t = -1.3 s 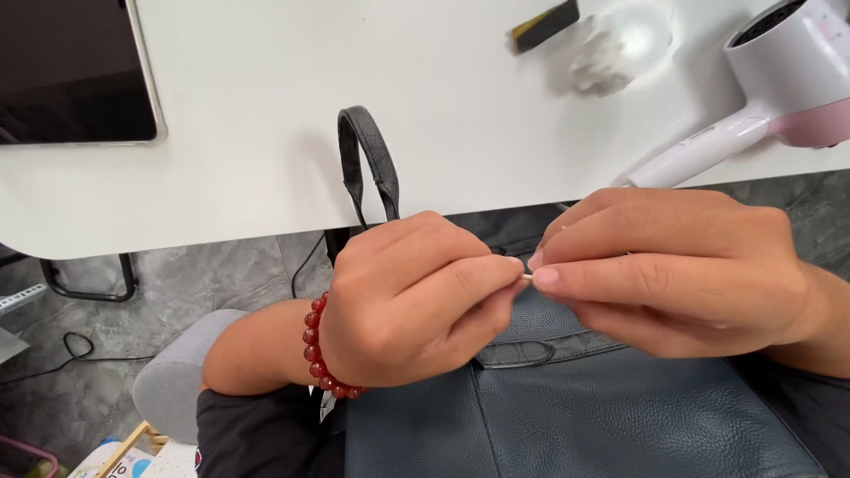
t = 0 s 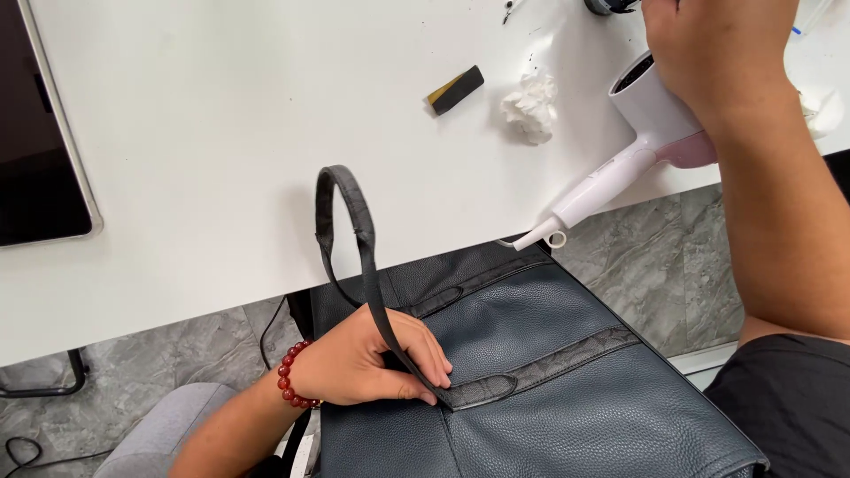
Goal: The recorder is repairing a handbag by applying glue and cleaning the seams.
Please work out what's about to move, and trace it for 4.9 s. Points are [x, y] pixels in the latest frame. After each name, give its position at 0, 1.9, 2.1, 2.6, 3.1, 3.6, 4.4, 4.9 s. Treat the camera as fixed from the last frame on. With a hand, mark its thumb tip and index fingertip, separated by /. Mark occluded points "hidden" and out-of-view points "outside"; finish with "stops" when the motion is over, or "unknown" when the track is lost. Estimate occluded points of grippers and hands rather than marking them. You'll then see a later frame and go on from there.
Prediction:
wooden cotton swab: hidden hidden hidden [500, 362] [476, 370] [467, 369] stops
left hand: [428, 403]/[432, 386] [427, 386]/[426, 372] [430, 384]/[431, 370] [428, 390]/[431, 372] [431, 391]/[437, 369] stops

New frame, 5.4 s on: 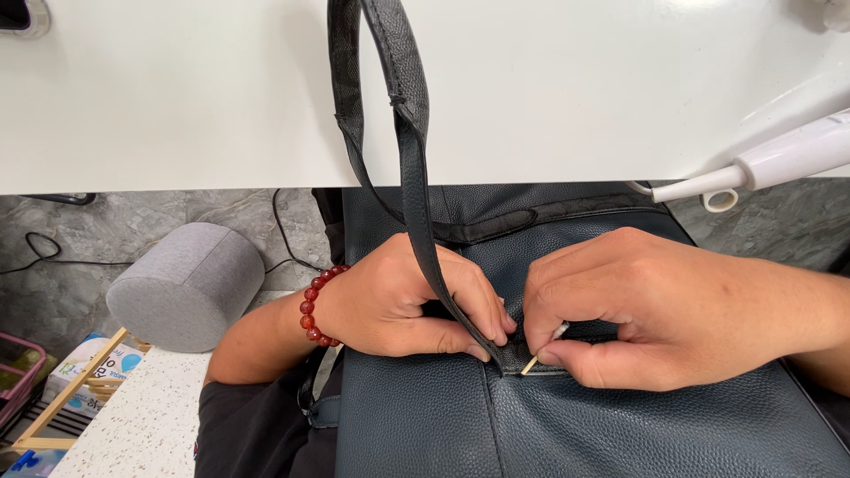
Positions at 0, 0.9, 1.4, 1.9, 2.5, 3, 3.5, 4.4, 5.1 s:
wooden cotton swab: [545, 348] [549, 346] [549, 348] [558, 347] [555, 348] [555, 348] [560, 350] [569, 352] [571, 352]
right hand: [560, 370]/[552, 363] [567, 366]/[557, 361] [568, 368]/[559, 361] [575, 365]/[568, 362] [571, 366]/[567, 363] [571, 368]/[571, 364] [576, 369]/[575, 362] [582, 370]/[582, 365] [584, 373]/[587, 366]

